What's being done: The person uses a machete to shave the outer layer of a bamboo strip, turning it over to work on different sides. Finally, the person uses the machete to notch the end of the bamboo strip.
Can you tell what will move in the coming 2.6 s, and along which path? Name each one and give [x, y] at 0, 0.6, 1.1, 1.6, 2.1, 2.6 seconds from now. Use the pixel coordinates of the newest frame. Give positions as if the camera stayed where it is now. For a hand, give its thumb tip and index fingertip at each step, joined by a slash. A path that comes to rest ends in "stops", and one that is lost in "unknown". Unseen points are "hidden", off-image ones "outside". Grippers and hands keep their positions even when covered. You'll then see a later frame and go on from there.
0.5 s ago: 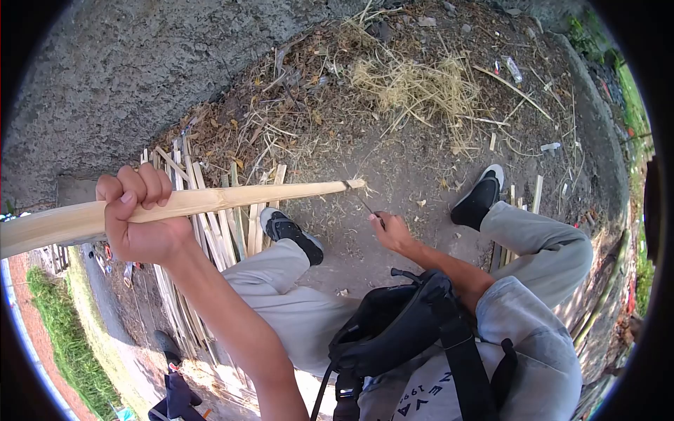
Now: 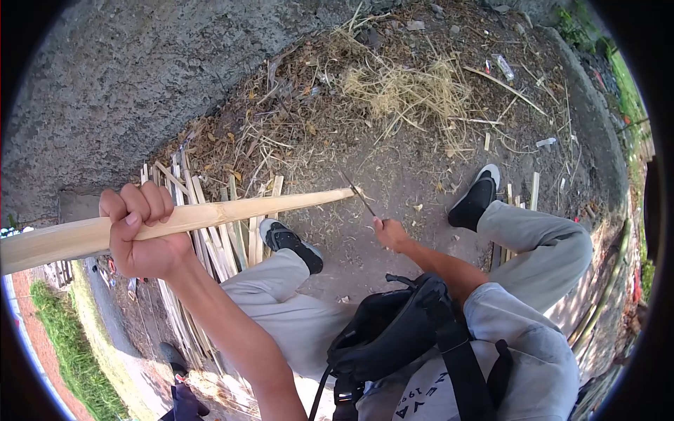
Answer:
long pale bamboo strip: [195, 216] [202, 208] [200, 211] [191, 221] [182, 245] [181, 253]
machete: [363, 201] [367, 203] [369, 203] [375, 210] [370, 210] [360, 201]
left hand: [132, 216]/[124, 224] [135, 207]/[126, 214] [134, 209]/[126, 217] [135, 222]/[126, 230] [137, 243]/[130, 251] [137, 255]/[133, 263]

